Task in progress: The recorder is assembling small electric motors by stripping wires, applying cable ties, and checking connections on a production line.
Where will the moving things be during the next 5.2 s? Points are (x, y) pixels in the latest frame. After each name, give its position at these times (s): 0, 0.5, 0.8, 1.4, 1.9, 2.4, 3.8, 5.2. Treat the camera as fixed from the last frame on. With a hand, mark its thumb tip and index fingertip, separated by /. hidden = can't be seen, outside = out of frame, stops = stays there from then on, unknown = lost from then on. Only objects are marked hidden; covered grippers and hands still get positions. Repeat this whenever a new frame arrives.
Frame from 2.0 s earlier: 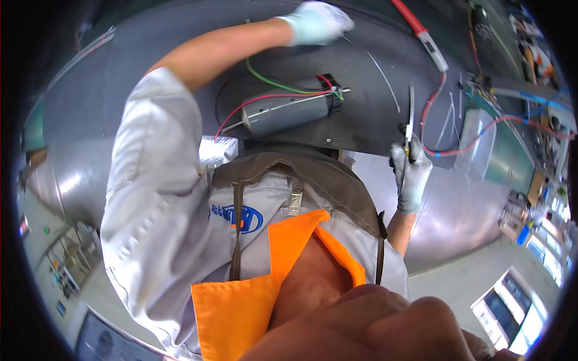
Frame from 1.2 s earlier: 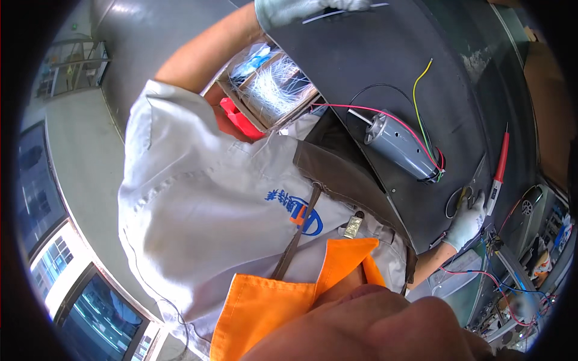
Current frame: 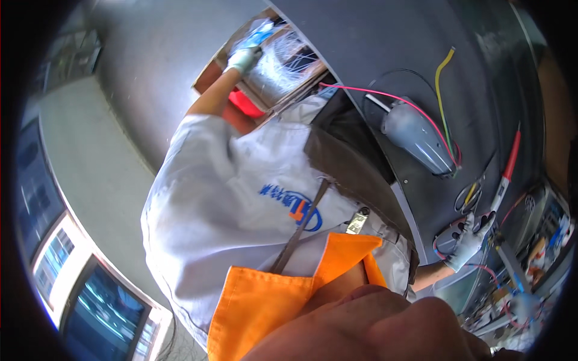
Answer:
grey cylindrical motor with wires: (417, 138) (443, 141) (524, 85) (524, 55) stops
red and grey test probe: (508, 173) (508, 173) (508, 173) (508, 173) (508, 173) (508, 173) (499, 108) (488, 204)
black test clip with blue cable: hidden hidden (501, 251) (503, 249) (466, 190) (475, 184) (468, 147) hidden
thin white cable tie: (484, 171) (471, 216) (471, 216) (471, 216) hidden hidden hidden hidden
left hand: (260, 57)/(255, 53) (417, 142)/(455, 104) (509, 69)/(502, 41) (443, 112)/(437, 112) (481, 145)/(474, 145) (484, 152)/(481, 161) (468, 113)/(473, 128) (450, 171)/(471, 173)
right hand: (477, 213)/(494, 211) (436, 154)/(421, 137) (505, 94)/(501, 84) (497, 248)/(495, 247) (446, 192)/(440, 171) (468, 188)/(484, 163) (503, 143)/(509, 131) (527, 180)/(528, 182)

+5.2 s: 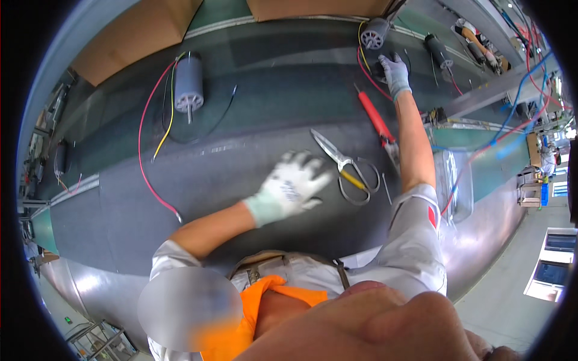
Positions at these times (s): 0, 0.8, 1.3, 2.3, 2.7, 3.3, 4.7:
grey cylindrical motor with wires: (374, 33) (259, 156) (243, 256) (268, 249) (274, 253) (253, 274) (272, 270)
thin white cable tie: hidden hidden hidden hidden hidden (249, 241) (284, 219)
left hand: (314, 203)/(324, 176) (260, 113)/(246, 93) (226, 209)/(223, 195) (255, 205)/(248, 198) (261, 216)/(245, 220) (243, 234)/(239, 242) (275, 226)/(278, 215)
right hand: (377, 55)/(381, 50) (279, 185)/(264, 164) (278, 184)/(274, 176) (430, 158)/(427, 158) (442, 167)/(441, 165) (282, 255)/(267, 242) (291, 222)/(289, 207)

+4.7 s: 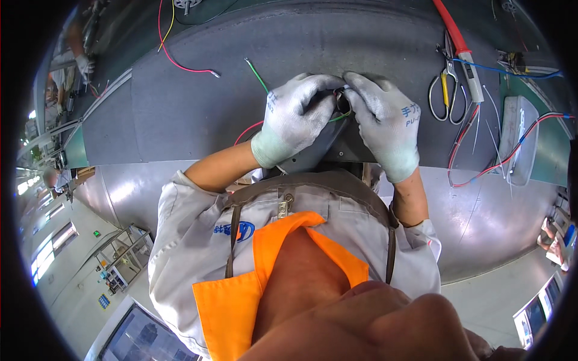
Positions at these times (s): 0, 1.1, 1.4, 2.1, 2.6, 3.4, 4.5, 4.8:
metal scissors with yellow handle wrap: (447, 81) (447, 81) (449, 71) (398, 130) (399, 109) (420, 124) stops
black test clip with blue cable: (443, 52) (443, 52) (443, 52) (443, 52) (443, 52) (443, 52) (347, 99) (347, 100)
thin white cable tie: (342, 88) (332, 89) (356, 58) (350, 49) (240, 104) hidden hidden hidden
left hand: (330, 97)/(335, 84) (314, 120)/(325, 103) (324, 111)/(323, 84) (349, 35)/(364, 52) (239, 86)/(260, 84) outside (311, 67)/(331, 73) (314, 67)/(333, 76)
right hand: (351, 93)/(352, 75) (322, 49)/(313, 52) (432, 89)/(443, 76) (389, 152)/(400, 115) (397, 129)/(410, 109) (355, 18)/(359, 6) (344, 119)/(343, 64) (344, 122)/(344, 65)

